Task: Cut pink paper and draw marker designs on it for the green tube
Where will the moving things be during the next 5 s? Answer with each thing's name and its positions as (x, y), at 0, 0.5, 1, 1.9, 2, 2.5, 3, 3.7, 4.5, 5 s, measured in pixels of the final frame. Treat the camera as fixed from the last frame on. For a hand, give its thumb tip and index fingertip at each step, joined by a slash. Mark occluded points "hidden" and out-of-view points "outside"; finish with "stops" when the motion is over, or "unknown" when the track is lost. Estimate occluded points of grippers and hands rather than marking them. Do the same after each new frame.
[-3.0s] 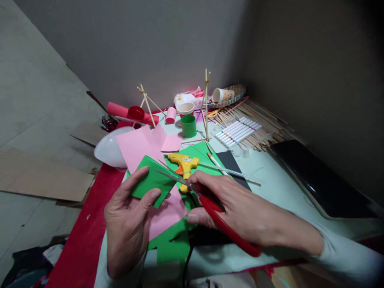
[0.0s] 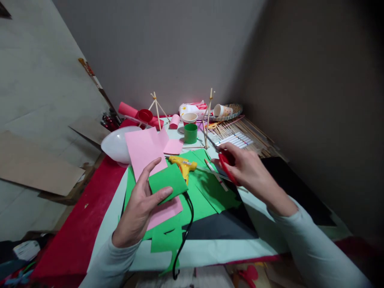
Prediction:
red-handled scissors: (221, 158) (241, 159) (249, 165) stops
green paper tube: (168, 182) (129, 188) (141, 200) (164, 177) (163, 177) (165, 175) (161, 174) (169, 165) (166, 164) (165, 165)
left hand: (174, 184)/(162, 159) (140, 195)/(132, 169) (152, 209)/(151, 179) (157, 182)/(155, 183) (157, 182)/(155, 185) (158, 183)/(162, 182) (160, 186)/(165, 186) (167, 168)/(173, 173) unknown
right hand: (215, 159)/(217, 157) (246, 163)/(243, 164) (147, 242)/(142, 178) (155, 201)/(160, 159) (157, 199)/(159, 159) (164, 188)/(161, 167) (166, 187)/(158, 167) (172, 184)/(166, 159) (178, 178)/(166, 163) (177, 180)/(165, 166)

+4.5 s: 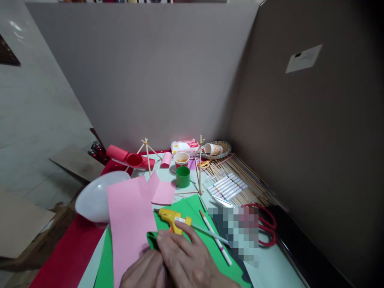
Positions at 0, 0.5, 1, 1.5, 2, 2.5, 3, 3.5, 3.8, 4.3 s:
green paper tube: (154, 239) (152, 243) (155, 243) (155, 241) (155, 240) (155, 243) (157, 247) (148, 247) (146, 207) (128, 202)
right hand: (168, 261)/(153, 239) (167, 268)/(152, 246) (173, 259)/(161, 259) (173, 264)/(161, 261) (166, 254)/(156, 237) (163, 257)/(157, 246) (163, 273)/(157, 245) (158, 266)/(152, 262) (152, 216)/(160, 212) (134, 209)/(141, 204)

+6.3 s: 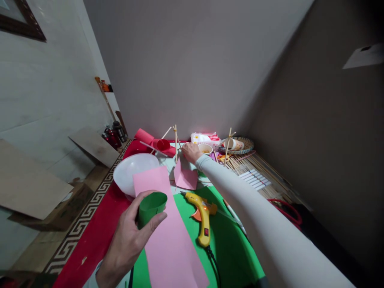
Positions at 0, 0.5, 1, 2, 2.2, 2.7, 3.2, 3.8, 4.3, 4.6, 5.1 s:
red-handled scissors: (286, 210) (286, 210) (286, 210) (286, 210) (286, 210) (286, 210) (286, 210) (286, 210) (286, 210) (285, 217) (288, 203)
green paper tube: (152, 208) (150, 208) (151, 214) (175, 214) (177, 216) (180, 218) hidden hidden hidden (186, 213) hidden
small folded pink paper: (185, 175) (182, 178) (183, 170) (205, 200) (203, 204) (202, 218) (200, 205) (188, 224) (159, 209) (150, 206) (154, 206)
left hand: (164, 209)/(158, 196) (158, 203)/(156, 194) (158, 213)/(156, 188) (186, 217)/(178, 196) (189, 223)/(180, 196) (190, 226)/(182, 209) (186, 217)/(176, 195) (203, 227)/(191, 215) (178, 206)/(165, 197) (171, 204)/(162, 196) (171, 204)/(161, 196)
right hand: (181, 157)/(182, 150) (176, 169)/(174, 175) (200, 172)/(207, 179) (226, 214)/(210, 202) (226, 222)/(206, 204) (222, 232)/(201, 211) (234, 221)/(215, 198) (231, 258)/(206, 229) (268, 240)/(265, 241) (281, 233)/(271, 223) (285, 207)/(284, 200)

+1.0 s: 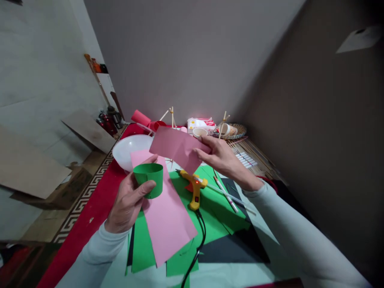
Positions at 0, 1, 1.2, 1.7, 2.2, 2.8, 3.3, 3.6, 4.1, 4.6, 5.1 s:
red-handled scissors: (269, 182) (269, 182) (269, 182) (269, 182) (269, 182) (269, 182) (269, 182) (263, 186) (267, 176) (248, 206) (234, 220)
green paper tube: (149, 179) (170, 183) (172, 185) (174, 186) hidden hidden hidden (180, 182) hidden hidden hidden
small folded pink paper: (179, 149) (198, 176) (195, 178) (194, 189) (193, 179) (181, 190) (156, 178) (148, 176) (152, 177) (152, 174) (158, 178)
left hand: (155, 178)/(153, 161) (180, 185)/(173, 170) (182, 190)/(175, 171) (183, 191)/(176, 180) (180, 186)/(172, 170) (193, 188)/(184, 183) (173, 174)/(162, 168) (167, 172)/(159, 167) (167, 172)/(158, 168) (159, 171)/(150, 165) (167, 177)/(159, 170)
right hand: (193, 148)/(199, 154) (214, 184)/(202, 175) (213, 189)/(197, 176) (209, 196)/(193, 181) (219, 185)/(205, 169) (214, 209)/(196, 191) (248, 206)/(245, 207) (258, 200)/(252, 193) (265, 181)/(265, 175) (223, 206)/(219, 195) (211, 225)/(202, 204)

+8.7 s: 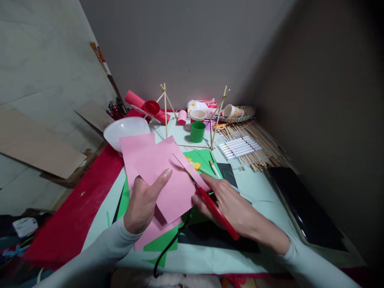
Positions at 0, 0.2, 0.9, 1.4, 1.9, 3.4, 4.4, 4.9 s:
red-handled scissors: (203, 193) (203, 192) (203, 189) (202, 188) (204, 184) (251, 150) (240, 156) (243, 160)
small folded pink paper: (168, 178) (169, 178) (178, 192) (180, 193) (183, 196) (177, 189) (193, 195) (206, 190)
narrow pink paper strip: hidden hidden hidden hidden hidden (230, 145) (226, 160) (212, 186)
left hand: (171, 170)/(165, 159) (173, 172)/(167, 160) (183, 178)/(183, 167) (186, 178)/(190, 177) (189, 181)/(192, 172) (181, 190)/(183, 176) (188, 184)/(187, 170) (208, 174)/(197, 179)
right hand: (192, 195)/(199, 197) (192, 192)/(201, 199) (186, 191)/(198, 197) (187, 190)/(195, 193) (190, 183)/(201, 193) (262, 148)/(251, 142) (233, 152)/(233, 148) (228, 159)/(232, 158)

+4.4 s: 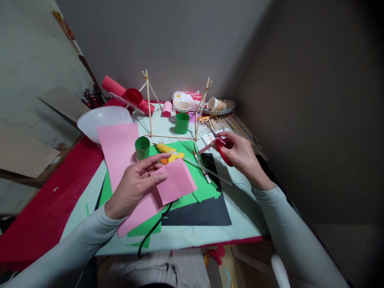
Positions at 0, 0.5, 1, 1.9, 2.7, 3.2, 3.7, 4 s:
red-handled scissors: (220, 145) (220, 147) (218, 152) (213, 154) (206, 171) stops
small folded pink paper: (175, 181) (187, 175) (194, 168) (191, 166) (169, 152) (169, 153) (170, 157) (175, 161)
narrow pink paper strip: (206, 148) (191, 171) stops
left hand: (170, 171)/(170, 158) (188, 160)/(179, 166) (199, 156)/(189, 159) (187, 162)/(187, 154) (164, 151)/(160, 142) (165, 151)/(161, 142) (167, 156)/(163, 145) (171, 158)/(167, 148)
right hand: (213, 141)/(214, 138) (207, 146)/(212, 147) (204, 157)/(207, 149) (199, 157)/(205, 148) (190, 180)/(196, 175) (192, 172)/(202, 179) (190, 174)/(203, 179) (191, 171)/(206, 179)

